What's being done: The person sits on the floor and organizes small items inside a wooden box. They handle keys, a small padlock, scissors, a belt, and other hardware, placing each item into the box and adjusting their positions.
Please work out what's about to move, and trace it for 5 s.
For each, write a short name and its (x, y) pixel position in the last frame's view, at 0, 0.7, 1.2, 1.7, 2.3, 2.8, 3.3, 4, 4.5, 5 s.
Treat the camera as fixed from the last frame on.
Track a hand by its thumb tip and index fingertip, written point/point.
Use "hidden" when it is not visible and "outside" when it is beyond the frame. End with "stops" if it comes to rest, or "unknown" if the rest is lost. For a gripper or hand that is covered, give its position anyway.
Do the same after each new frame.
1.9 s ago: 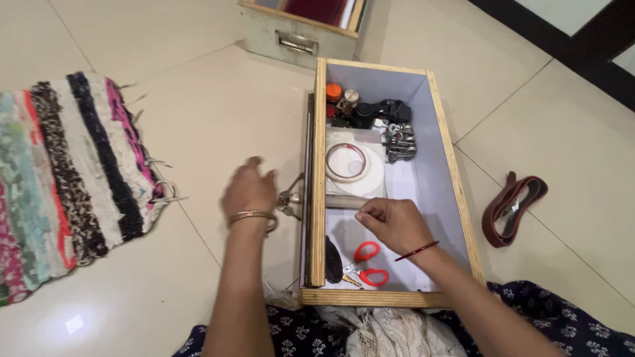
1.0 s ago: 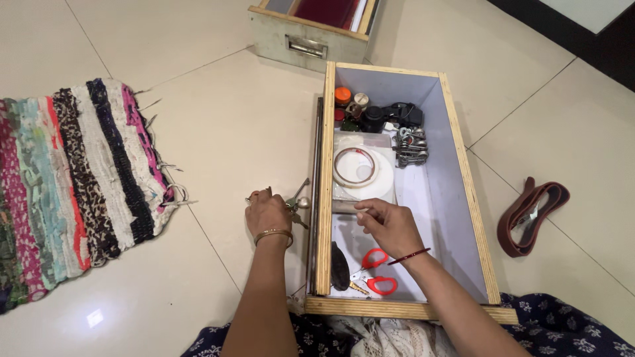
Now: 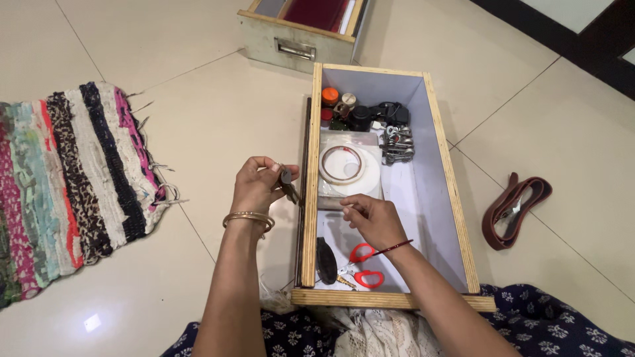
key bunch with white bead charm: (289, 185) (338, 193) (334, 186) (336, 183) (345, 201) (365, 227) (391, 230) stops
key bunch with brown fob: hidden (255, 204) (255, 204) (263, 196) (264, 194) (307, 148) (393, 198) (404, 199) (406, 184) (424, 183)
left hand: (275, 167)/(274, 167) (335, 162)/(333, 163) (237, 187)/(229, 182) (270, 209)/(258, 195) (260, 201)/(253, 194) (304, 153)/(303, 139) (383, 197)/(381, 189) (397, 200)/(398, 192) (378, 182)/(374, 174) (415, 201)/(414, 179)
right hand: (348, 212)/(344, 205) (337, 206)/(332, 200) (337, 201)/(341, 214) (340, 200)/(344, 213) (355, 215)/(365, 217) (376, 235)/(381, 234) (395, 239)/(401, 231) (409, 222)/(398, 204) (421, 200)/(414, 208) (425, 186)/(420, 201)

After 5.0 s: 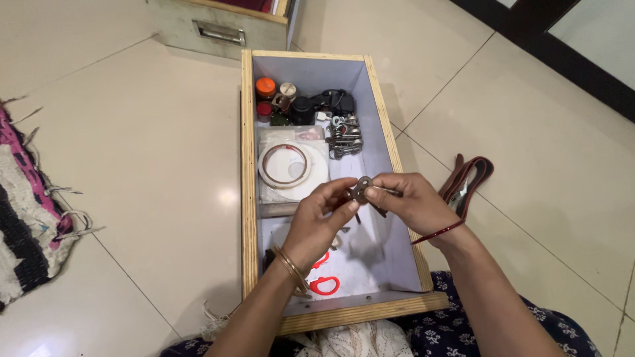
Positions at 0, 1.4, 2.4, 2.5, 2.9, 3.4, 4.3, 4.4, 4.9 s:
key bunch with brown fob: (361, 191) hidden (337, 181) (333, 180) (319, 186) (316, 199) (344, 163) (344, 162) (349, 157)
left hand: (356, 207)/(354, 181) (333, 207)/(339, 190) (319, 181)/(326, 181) (314, 182)/(323, 183) (305, 191)/(321, 187) (324, 197)/(339, 203) (288, 179)/(259, 161) (289, 184)/(259, 163) (290, 188)/(257, 159)
right hand: (365, 190)/(362, 206) (342, 201)/(325, 187) (340, 192)/(335, 176) (340, 193)/(335, 178) (321, 206)/(326, 174) (329, 225)/(330, 214) (361, 165)/(354, 162) (361, 162)/(353, 161) (356, 188)/(352, 176)

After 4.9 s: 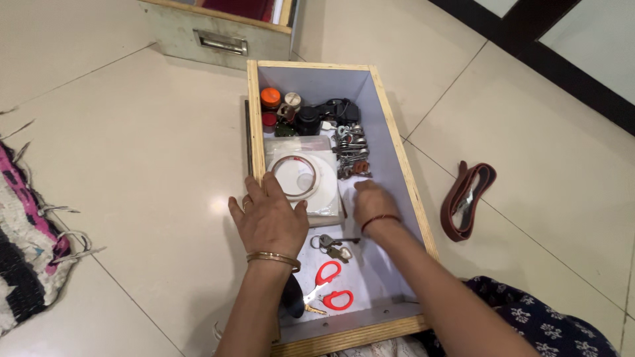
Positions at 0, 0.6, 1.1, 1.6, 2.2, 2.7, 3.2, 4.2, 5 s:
key bunch with white bead charm: (333, 247) (333, 247) (333, 247) (329, 247) (336, 231) (341, 212) (337, 217) (343, 215) (327, 217)
left hand: (300, 204)/(265, 176) (301, 208)/(265, 174) (310, 206)/(297, 188) (317, 222)/(313, 216) (336, 248)/(341, 215) (347, 219)/(341, 231) (334, 218)/(335, 212) (333, 211)/(342, 203) (316, 198)/(324, 202)
right hand: (362, 201)/(358, 188) (355, 204)/(346, 175) (351, 240)/(350, 225) (346, 261)/(343, 241) (345, 238)/(350, 232) (372, 204)/(362, 212) (339, 228)/(334, 223) (332, 228)/(327, 206) (338, 217)/(332, 211)

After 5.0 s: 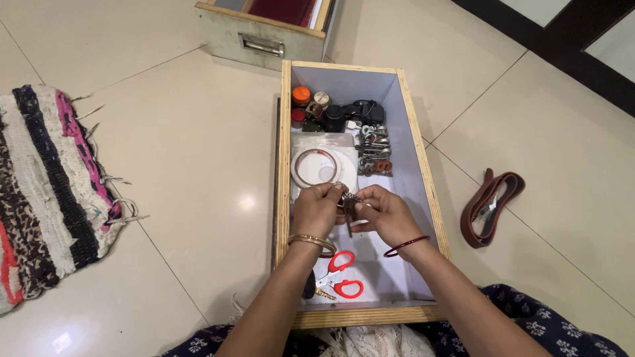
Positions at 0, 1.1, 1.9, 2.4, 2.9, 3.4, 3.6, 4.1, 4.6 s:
key bunch with white bead charm: (348, 206) (354, 195) (362, 204) (358, 210) (356, 207) (348, 196) (343, 197) (340, 194) (344, 203)
left hand: (339, 185)/(347, 191) (340, 179)/(348, 183) (358, 203)/(373, 200) (356, 206)/(366, 201) (347, 210)/(352, 201) (345, 194)/(343, 191) (340, 188)/(339, 187) (335, 191)/(329, 187) (338, 195)/(334, 195)
right hand: (359, 205)/(354, 200) (365, 192)/(358, 188) (396, 170)/(391, 173) (381, 188)/(379, 185) (370, 200)/(372, 198) (358, 203)/(358, 195) (358, 200)/(360, 194) (347, 219)/(348, 206) (355, 208)/(357, 203)

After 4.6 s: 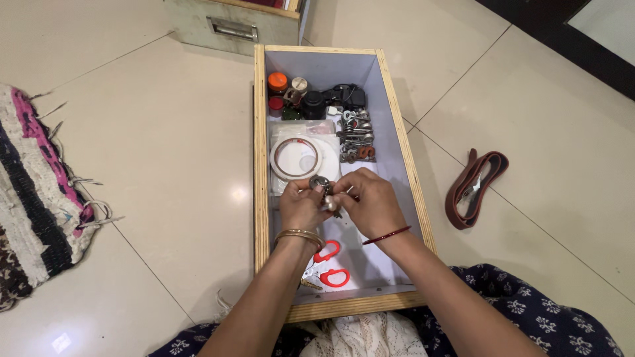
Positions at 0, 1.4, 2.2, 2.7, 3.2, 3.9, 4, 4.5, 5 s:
key bunch with white bead charm: (325, 192) (360, 171) (362, 173) (362, 173) (362, 163) stops
left hand: (320, 185)/(315, 184) (317, 165)/(313, 156) (284, 188)/(252, 160) (278, 203)/(250, 160) (281, 206)/(254, 159) (283, 209)/(253, 160) (281, 207)/(253, 159) (277, 215)/(254, 162) (275, 208)/(254, 162)
right hand: (336, 198)/(338, 192) (369, 178)/(365, 167) (362, 222)/(359, 193) (359, 224)/(357, 184) (362, 207)/(363, 172) (353, 199)/(368, 169) stops

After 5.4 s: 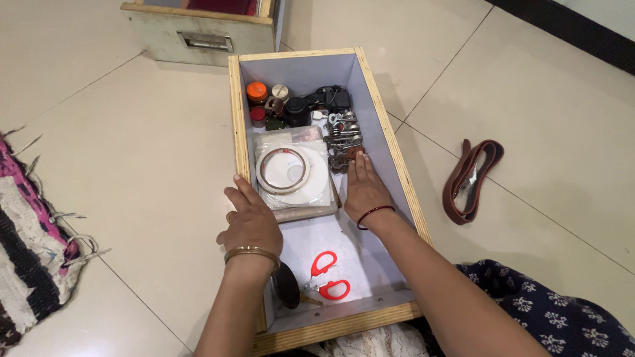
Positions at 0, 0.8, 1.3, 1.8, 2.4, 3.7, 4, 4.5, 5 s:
dark oval object with brass piece: (286, 286) (286, 286) (286, 286) (286, 286) (286, 286) (286, 286) (286, 286) (281, 270) (334, 251)
left hand: (260, 224)/(232, 178) (263, 224)/(233, 178) (263, 226)/(233, 176) (261, 219)/(231, 175) (267, 260)/(235, 211) (259, 245)/(238, 215) (261, 246)/(241, 226) (259, 247)/(238, 227) (268, 222)/(250, 184)
right hand: (351, 190)/(354, 161) (346, 155)/(337, 126) (345, 150)/(335, 126) (346, 160)/(336, 145) (359, 276)/(349, 255) (327, 259)/(316, 240) (294, 274)/(289, 249) (291, 283)/(288, 256) (335, 256)/(315, 240)

